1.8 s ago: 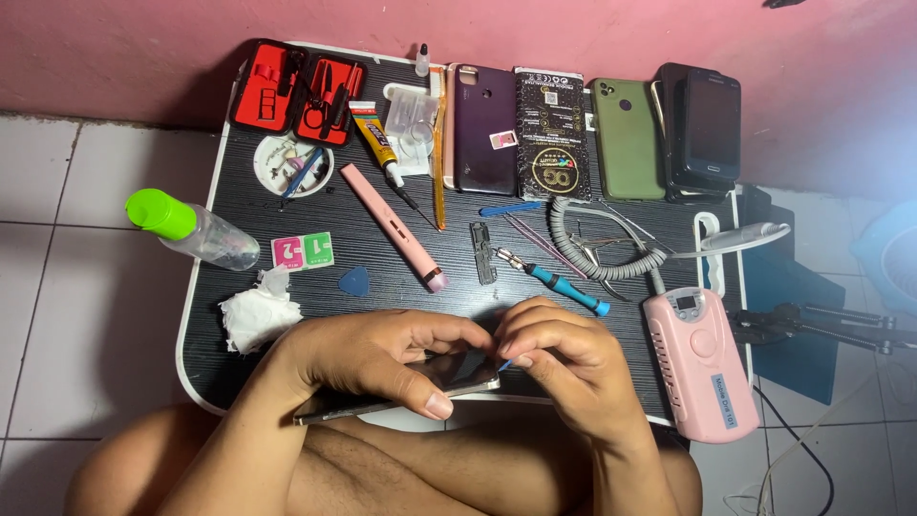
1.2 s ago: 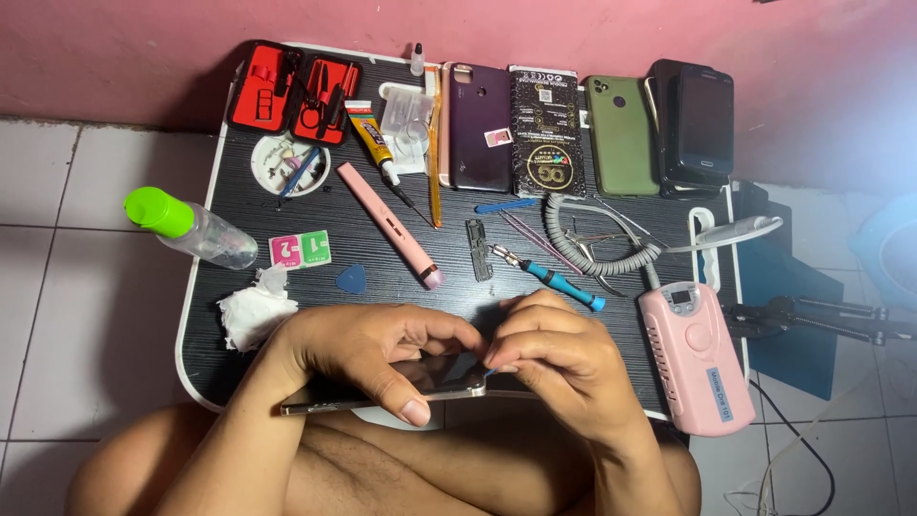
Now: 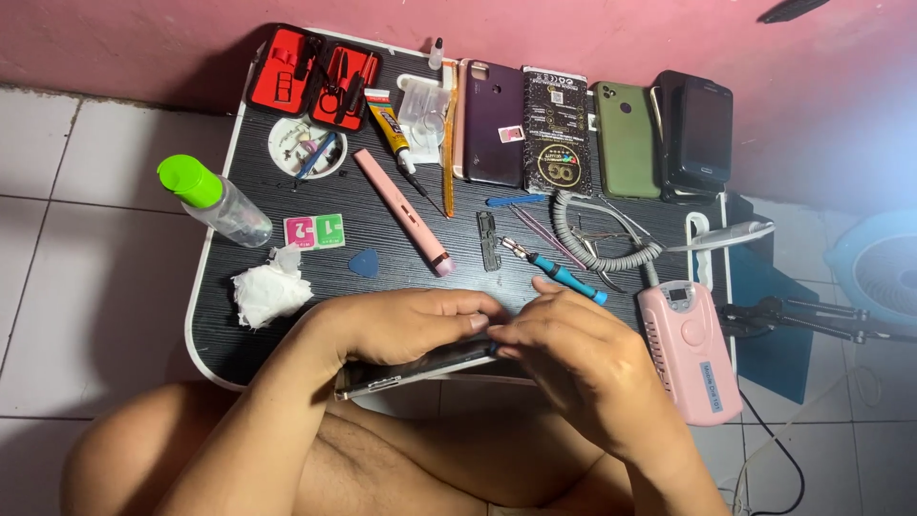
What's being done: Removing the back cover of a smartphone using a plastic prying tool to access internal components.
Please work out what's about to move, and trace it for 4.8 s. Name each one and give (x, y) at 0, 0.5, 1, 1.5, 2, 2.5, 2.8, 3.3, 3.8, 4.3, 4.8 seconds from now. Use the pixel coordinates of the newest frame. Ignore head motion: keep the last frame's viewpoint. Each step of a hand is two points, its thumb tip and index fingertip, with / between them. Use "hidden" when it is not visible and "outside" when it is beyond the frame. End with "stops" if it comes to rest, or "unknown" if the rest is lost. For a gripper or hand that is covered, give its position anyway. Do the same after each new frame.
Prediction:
smartphone body with battery: (423, 368) (391, 378) (452, 327) (438, 288) (417, 293) (412, 295) (415, 297) (355, 286) (355, 285) (374, 287) (379, 295)
rose-gold phone back cover: (423, 377) (388, 387) (461, 327) (452, 285) (461, 277) (483, 279) (482, 285) (428, 247) (420, 246) (434, 245) (438, 254)
blue plastic opening pick: (493, 347) (511, 329) (525, 316) (484, 332) (500, 338) (513, 346) (521, 351) (516, 322) (512, 276) stops
blue plastic pry stick: (517, 199) (517, 199) (517, 199) (517, 199) (517, 199) (517, 199) (517, 199) (517, 199) (497, 193) (575, 261) (577, 284)
left hand: (482, 320)/(507, 322) (482, 328)/(508, 321) (478, 290)/(494, 249) (444, 253)/(424, 206) (401, 246)/(418, 200) (385, 254)/(418, 197) (392, 258)/(428, 196) (324, 251)/(347, 186) (331, 228)/(328, 194) (353, 244)/(336, 197) (359, 272)/(352, 197)
right hand: (512, 353)/(496, 339) (443, 368)/(430, 365) (545, 322)/(532, 308) (468, 362)/(475, 315) (492, 350)/(485, 324) (526, 347)/(519, 322) (513, 354)/(513, 335) (531, 336)/(526, 315) (515, 202)/(512, 200) (585, 261)/(597, 245) (590, 289)/(596, 271)

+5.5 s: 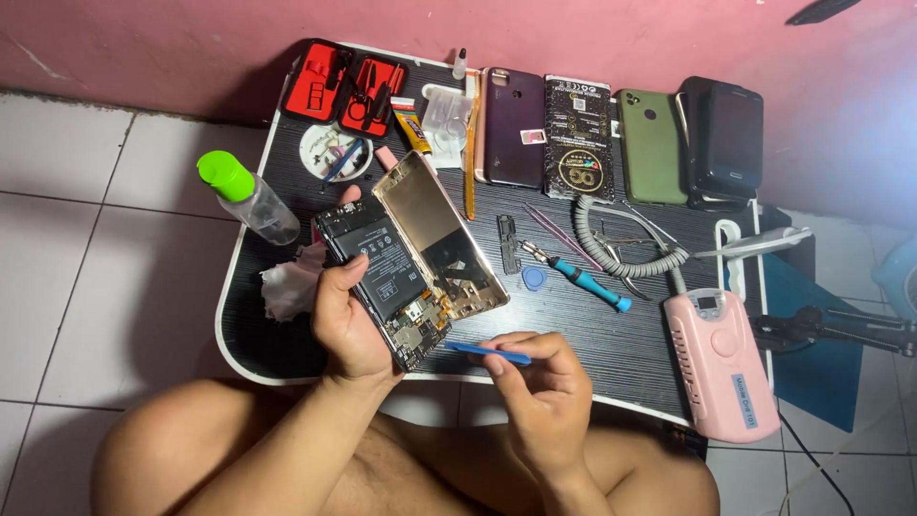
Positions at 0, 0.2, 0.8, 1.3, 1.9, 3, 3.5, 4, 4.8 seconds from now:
smartphone body with battery: (384, 284) (385, 283) (386, 282) (391, 283) (403, 278) (492, 270) (483, 273) stops
rose-gold phone back cover: (440, 236) (442, 238) (446, 239) (447, 239) (462, 237) (550, 240) (544, 238) stops
blue plastic pry stick: (487, 351) (478, 342) (476, 345) (478, 346) (509, 345) (646, 322) (619, 322) (610, 321) (596, 326)
left hand: (357, 260)/(353, 190) (359, 260)/(355, 193) (360, 257)/(359, 189) (364, 257)/(365, 188) (382, 256)/(386, 189) (473, 245)/(477, 183) (465, 245)/(468, 181) (465, 248)/(469, 183) (463, 252)/(462, 184)
right hand: (499, 356)/(512, 354) (481, 353)/(497, 352) (473, 357)/(489, 356) (475, 357)/(491, 356) (493, 356)/(495, 346) (584, 338)/(568, 335) (567, 341)/(555, 337) (562, 344)/(549, 339) (554, 351)/(544, 339)

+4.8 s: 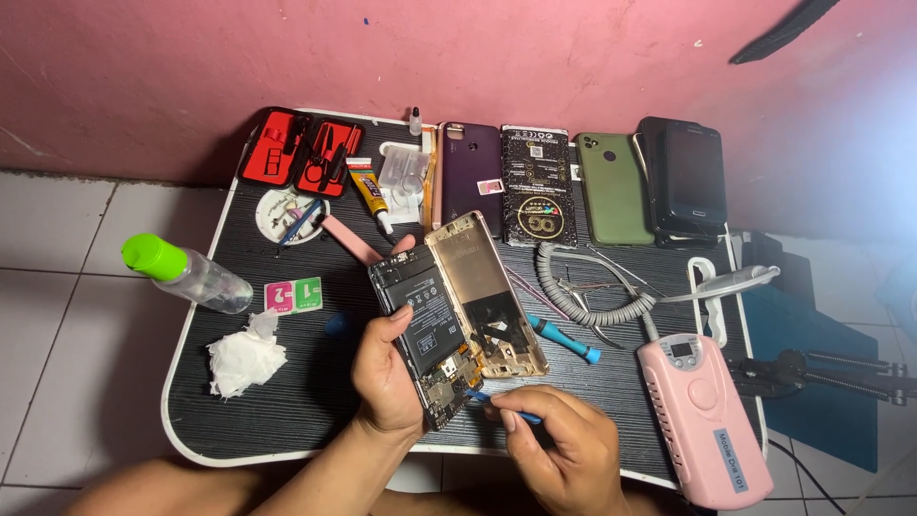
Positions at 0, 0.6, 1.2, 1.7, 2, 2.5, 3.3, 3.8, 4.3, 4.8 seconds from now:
blue plastic pry stick: (504, 407) (505, 407) (508, 398) (502, 392) (476, 395) (502, 398) (497, 402) (509, 402) (500, 399) (501, 407)
right hand: (507, 415)/(498, 402) (508, 412)/(499, 398) (514, 406)/(504, 392) (506, 396)/(498, 388) (489, 420)/(487, 412) (508, 402)/(499, 393) (500, 407)/(495, 398) (515, 407)/(503, 398) (511, 406)/(497, 397) (511, 415)/(499, 404)

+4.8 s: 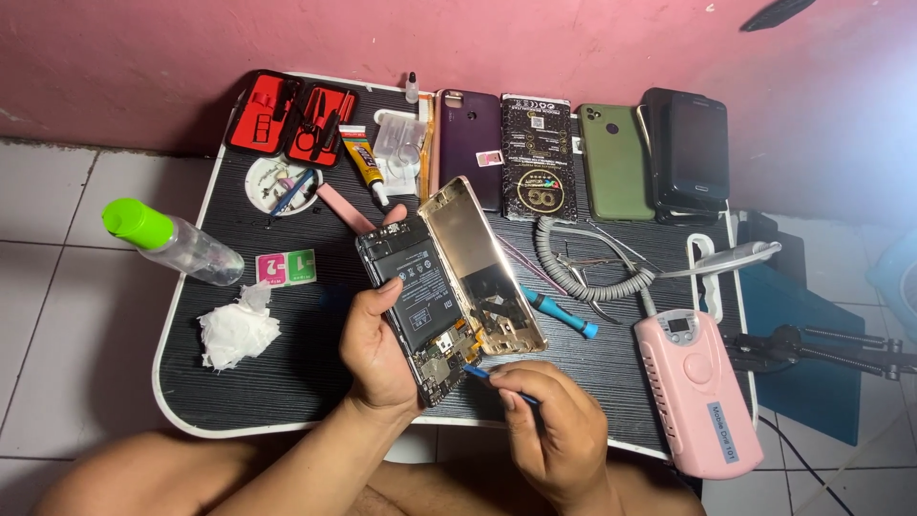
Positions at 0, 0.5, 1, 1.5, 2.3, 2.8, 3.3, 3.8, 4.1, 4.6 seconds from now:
smartphone body with battery: (417, 308) (411, 307) (392, 328) (326, 318) (338, 314) (349, 317) (361, 313) (386, 322) (395, 334) (406, 377)
rose-gold phone back cover: (481, 268) (475, 261) (476, 274) (573, 147) (557, 152) stops
blue plastic pry stick: (500, 384) (515, 409) hidden hidden hidden hidden hidden hidden hidden hidden
small pink SIM tray: (489, 158) (489, 158) (489, 158) (489, 158) (489, 158) (489, 158) (508, 143) (545, 135) (552, 139) (552, 139)
left hand: (395, 284)/(399, 212) (378, 278)/(385, 205) (361, 302)/(370, 217) (291, 284)/(309, 196) (300, 278)/(319, 198) (312, 283)/(331, 201) (326, 281)/(345, 201) (358, 290)/(379, 210) (372, 300)/(391, 222) (380, 359)/(388, 265)
right hand: (510, 392)/(498, 380) (526, 425)/(521, 410) (525, 336)/(527, 371) (617, 165)/(610, 201) (558, 259)/(568, 270) (488, 157)/(488, 141) (507, 150)/(515, 141) (551, 123)/(539, 135) (572, 125)/(553, 128) (536, 285)/(523, 260)

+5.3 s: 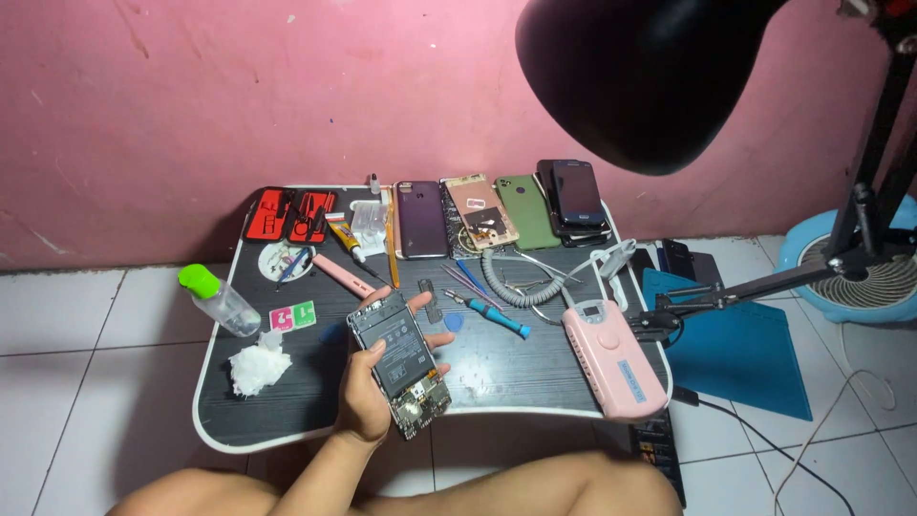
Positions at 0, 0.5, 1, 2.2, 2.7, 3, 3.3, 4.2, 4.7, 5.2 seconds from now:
smartphone body with battery: (400, 361) (388, 344) (404, 344) (394, 291) (438, 351) (468, 346) (408, 331) (311, 312) (373, 350) (368, 353)
crumpled white tissue: (259, 367) (259, 367) (259, 367) (259, 367) (259, 367) (259, 367) (250, 352) (417, 188) stops
pink pen-shaped tool: (344, 277) (344, 277) (344, 277) (344, 277) (344, 277) (344, 277) (344, 277) (321, 242) (348, 254) (333, 220)
left hand: (383, 345)/(385, 289) (374, 321)/(380, 273) (390, 326)/(395, 274) (339, 261)/(351, 222) (426, 362)/(441, 343) (408, 406)/(398, 405) (390, 364)/(407, 374) (294, 314)/(352, 287) (356, 355)/(409, 342) (351, 359)/(401, 352)

